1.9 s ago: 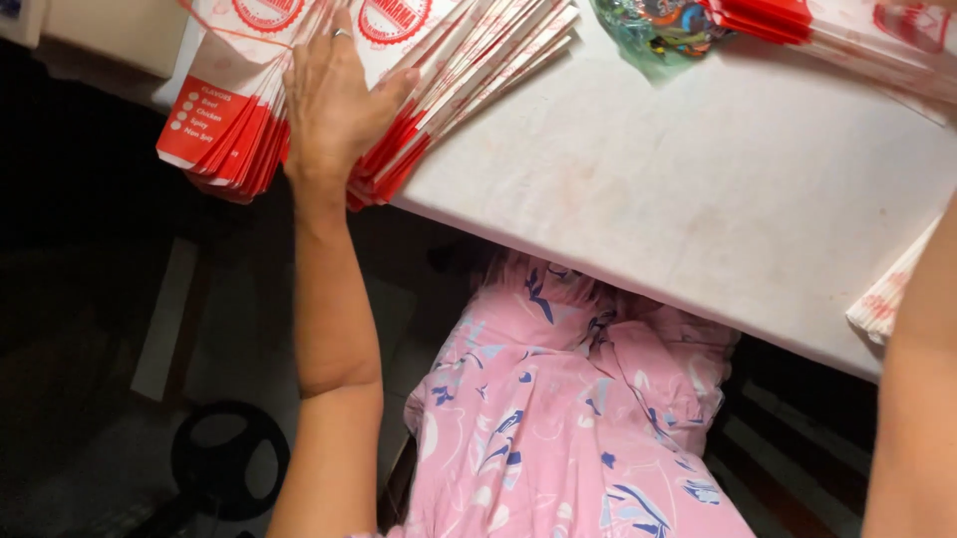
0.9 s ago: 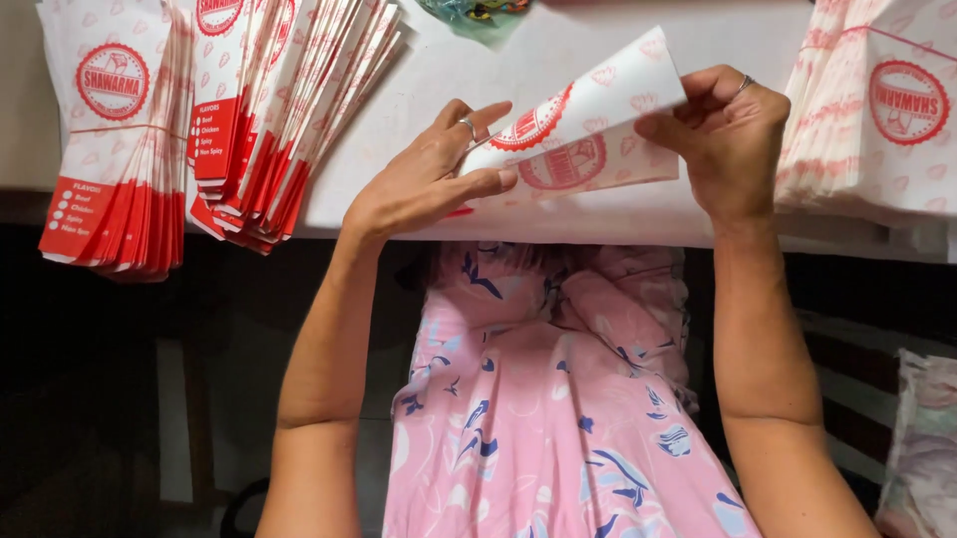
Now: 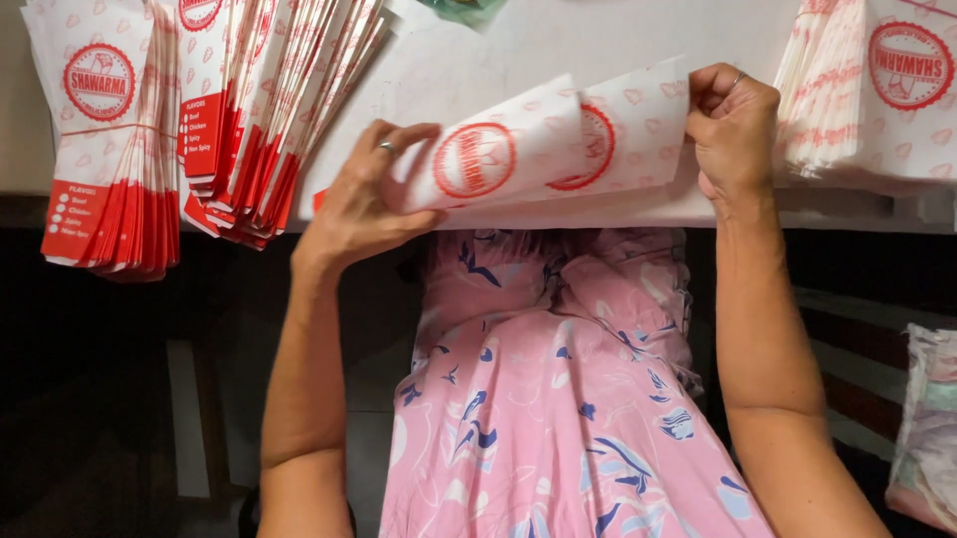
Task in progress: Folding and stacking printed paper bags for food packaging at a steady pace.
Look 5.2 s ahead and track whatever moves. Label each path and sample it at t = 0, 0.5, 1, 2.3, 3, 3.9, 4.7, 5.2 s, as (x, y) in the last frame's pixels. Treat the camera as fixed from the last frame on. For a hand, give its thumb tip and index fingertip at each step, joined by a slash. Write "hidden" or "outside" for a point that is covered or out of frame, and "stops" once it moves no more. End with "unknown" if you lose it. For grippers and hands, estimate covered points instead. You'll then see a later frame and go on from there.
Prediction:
red and white shawarma paper bag: (478, 157) (544, 120) (583, 150) (593, 137) hidden hidden hidden hidden
red and white shawarma paper bag: (613, 134) hidden hidden (790, 83) (579, 134) stops
red and white shawarma paper bag: hidden hidden hidden hidden hidden hidden (457, 88) (573, 71)
red and white shawarma paper bag: hidden hidden hidden hidden hidden hidden (399, 70) (534, 170)
left hand: (440, 216)/(432, 131) (526, 198)/(516, 80) (553, 234)/(508, 98) (505, 177)/(485, 108) (499, 186)/(517, 114) (345, 49)/(318, 55) (349, 178)/(330, 72) (451, 227)/(464, 154)

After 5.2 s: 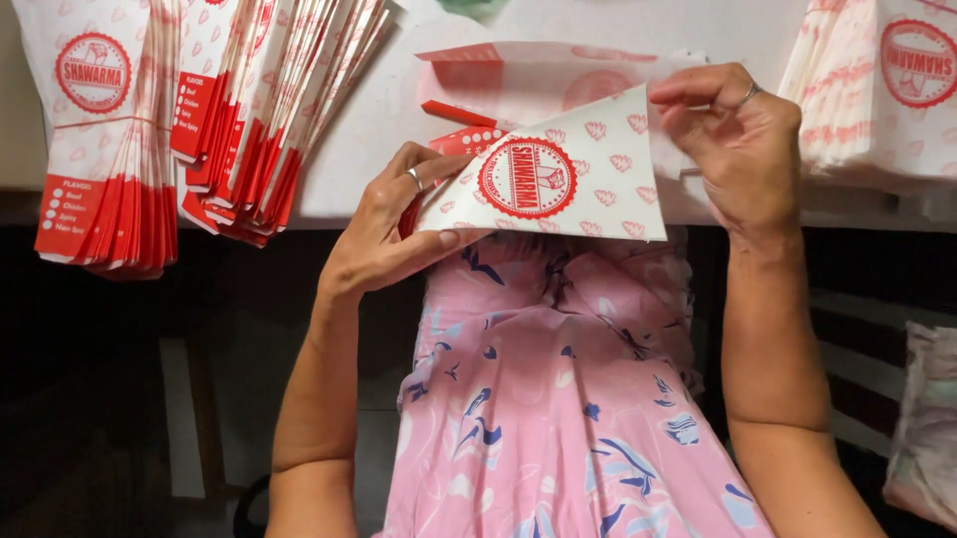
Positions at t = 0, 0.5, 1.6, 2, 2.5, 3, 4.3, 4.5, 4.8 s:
red and white shawarma paper bag: (576, 75) (605, 79) (618, 164) (600, 172) (577, 181) (556, 191) hidden hidden hidden
red and white shawarma paper bag: hidden hidden hidden (617, 206) (676, 147) (583, 139) (516, 125) stops
red and white shawarma paper bag: hidden hidden hidden hidden hidden hidden (648, 152) (633, 150) (591, 126)
red and white shawarma paper bag: (538, 176) (391, 96) (548, 139) (563, 163) (548, 186) (207, 221) (502, 188) (483, 199) (372, 196)
left hand: (455, 234)/(467, 159) (277, 198)/(289, 163) (478, 140)/(490, 155) (489, 233)/(499, 151) (474, 253)/(475, 155) (201, 343)/(141, 241) (442, 258)/(435, 173) (421, 260)/(421, 184) (327, 269)/(295, 193)
right hand: (665, 112)/(663, 93) (632, 61)/(708, 8) (617, 154)/(613, 123) (650, 118)/(667, 101) (646, 138)/(663, 108) (707, 128)/(691, 120) (639, 136)/(651, 109) (635, 138)/(652, 118) (679, 115)/(705, 102)

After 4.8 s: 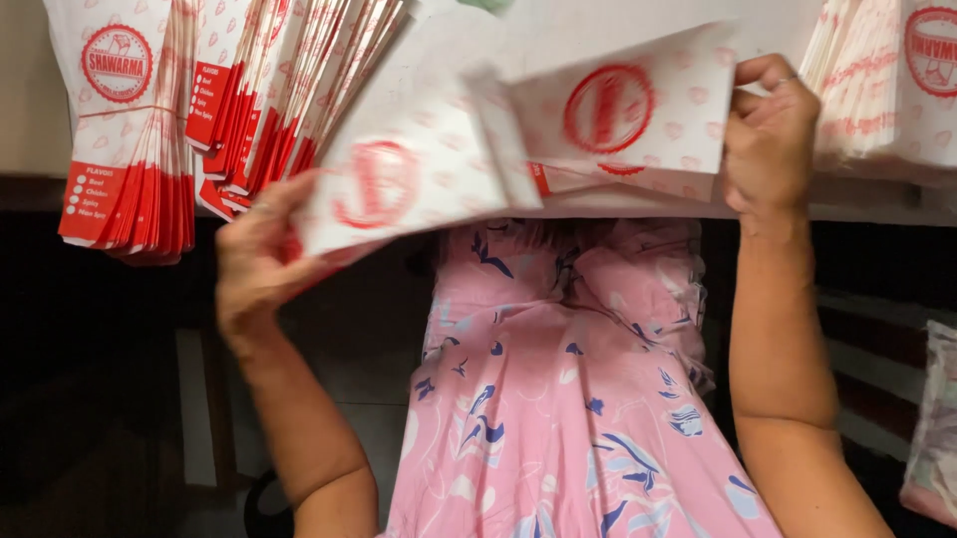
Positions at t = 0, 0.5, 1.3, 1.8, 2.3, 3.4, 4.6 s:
red and white shawarma paper bag: (606, 112) (590, 120) (605, 120) (595, 127) (604, 139) (615, 127) (614, 137)
red and white shawarma paper bag: (386, 179) (260, 111) (260, 111) (260, 111) (260, 111) (260, 111) (452, 112)
left hand: (341, 251)/(310, 176) (438, 151)/(362, 82) (515, 112)/(502, 113) (517, 112)/(504, 108) (533, 138)/(542, 140) (522, 175)/(547, 81) (400, 197)/(363, 107)
right hand: (696, 100)/(724, 86) (705, 111)/(725, 102) (758, 103)/(766, 71) (617, 151)/(622, 154) (840, 101)/(836, 4) (645, 186)/(602, 73) (636, 35)/(615, 3)

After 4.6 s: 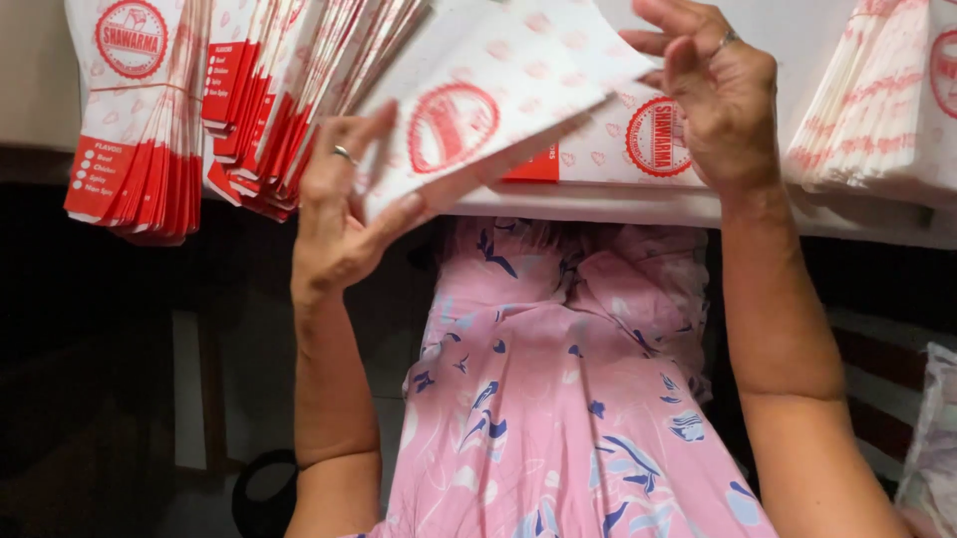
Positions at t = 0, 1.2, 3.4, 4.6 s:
red and white shawarma paper bag: (471, 112) (394, 117) (394, 117) (499, 63)
red and white shawarma paper bag: hidden (713, 56) (697, 79) (615, 148)
left hand: (414, 195)/(382, 102) (493, 149)/(404, 54) (576, 183)/(549, 164) (443, 129)/(415, 143)
right hand: (661, 46)/(641, 12) (864, 48)/(904, 39) (773, 121)/(735, 111) (650, 137)/(658, 92)

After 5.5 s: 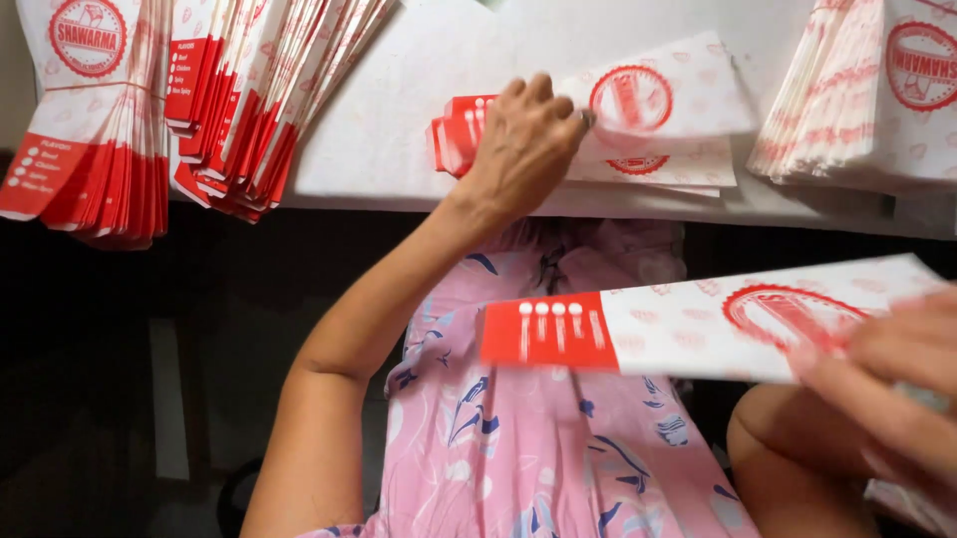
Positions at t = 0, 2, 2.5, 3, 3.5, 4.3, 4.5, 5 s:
red and white shawarma paper bag: (613, 105) (596, 136) hidden hidden hidden hidden hidden hidden
red and white shawarma paper bag: (718, 321) (689, 59) (500, 106) stops
red and white shawarma paper bag: hidden hidden hidden hidden (200, 59) (568, 139) (563, 151) (556, 140)
left hand: (581, 120)/(579, 114) (583, 168)/(547, 151) (222, 21)/(206, 36) unknown
right hand: (818, 433)/(808, 360) (836, 101)/(806, 69) (586, 170)/(598, 158) (590, 175)/(595, 152) (582, 181)/(569, 139) (661, 72)/(681, 74) (656, 99)/(677, 84) (635, 89)/(654, 68)

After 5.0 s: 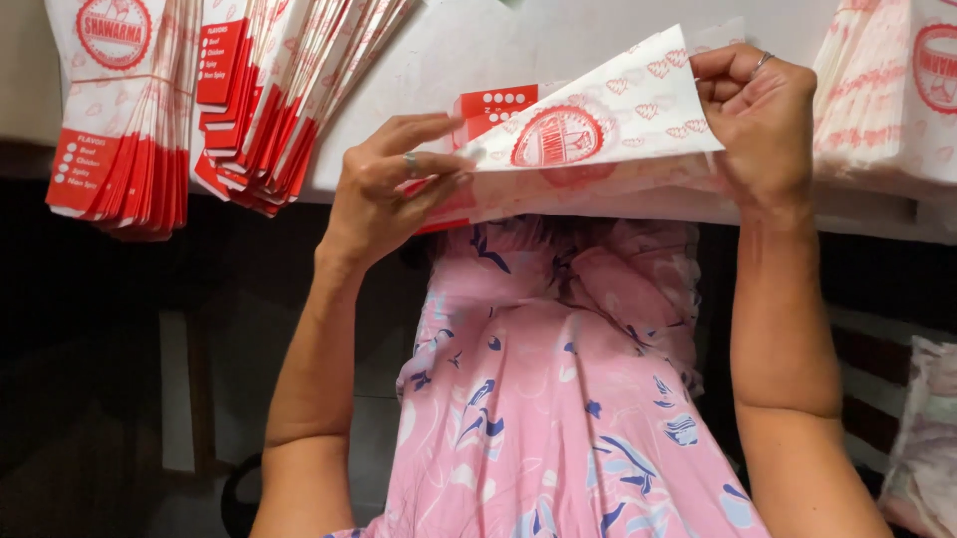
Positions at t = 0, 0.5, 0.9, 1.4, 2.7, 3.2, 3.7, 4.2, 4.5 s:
red and white shawarma paper bag: (576, 138) (589, 142) (651, 107) (649, 107) (631, 103) (631, 103) hidden hidden hidden
red and white shawarma paper bag: hidden hidden hidden (722, 274) (634, 199) (651, 80) (633, 115) (633, 115) hidden
red and white shawarma paper bag: hidden hidden hidden hidden hidden (691, 307) (644, 248) (645, 197) (676, 198)
left hand: (468, 177)/(469, 160) (516, 153)/(495, 139) (562, 90)/(547, 90) (563, 121)/(574, 124) (600, 213)/(589, 203) (566, 62)/(565, 76) (617, 232)/(605, 224) (612, 223)/(602, 210) (583, 81)/(576, 76)
right hand: (655, 88)/(675, 68) (693, 94)/(717, 71) (686, 164)/(678, 194) (767, 334)/(755, 295) (636, 201)/(645, 180) (711, 359)/(705, 368) (638, 242)/(695, 235) (655, 204)/(671, 196) (683, 271)/(694, 277)

